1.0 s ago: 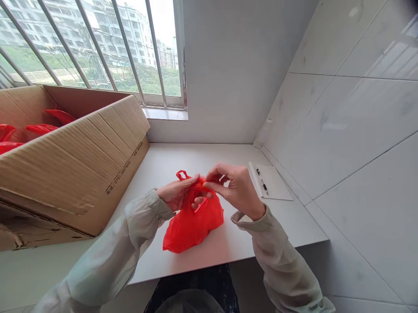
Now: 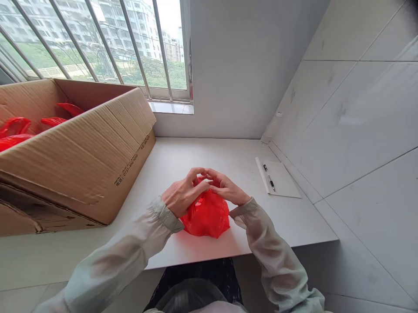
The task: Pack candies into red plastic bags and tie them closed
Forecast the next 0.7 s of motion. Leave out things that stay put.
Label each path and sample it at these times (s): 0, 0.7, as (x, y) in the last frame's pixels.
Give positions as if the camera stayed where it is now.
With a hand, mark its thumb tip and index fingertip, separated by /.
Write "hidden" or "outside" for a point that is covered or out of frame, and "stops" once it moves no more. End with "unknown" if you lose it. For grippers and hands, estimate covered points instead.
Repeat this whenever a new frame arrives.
filled red plastic bag: (205, 212) (199, 218)
right hand: (203, 186)/(196, 178) (232, 191)/(232, 195)

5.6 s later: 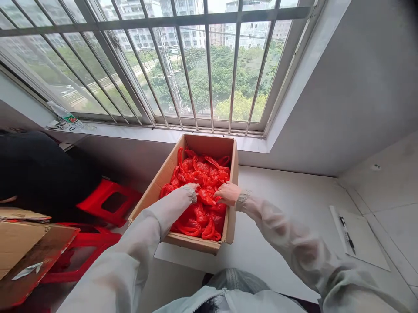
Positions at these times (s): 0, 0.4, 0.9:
filled red plastic bag: (207, 197) (211, 209) hidden
right hand: (218, 201)/(215, 199) (220, 205)/(217, 207) (309, 261)/(301, 252)

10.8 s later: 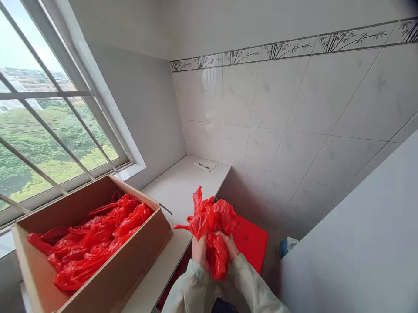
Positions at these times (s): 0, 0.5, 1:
bunch of empty red plastic bags: (212, 228) (179, 193) (163, 176)

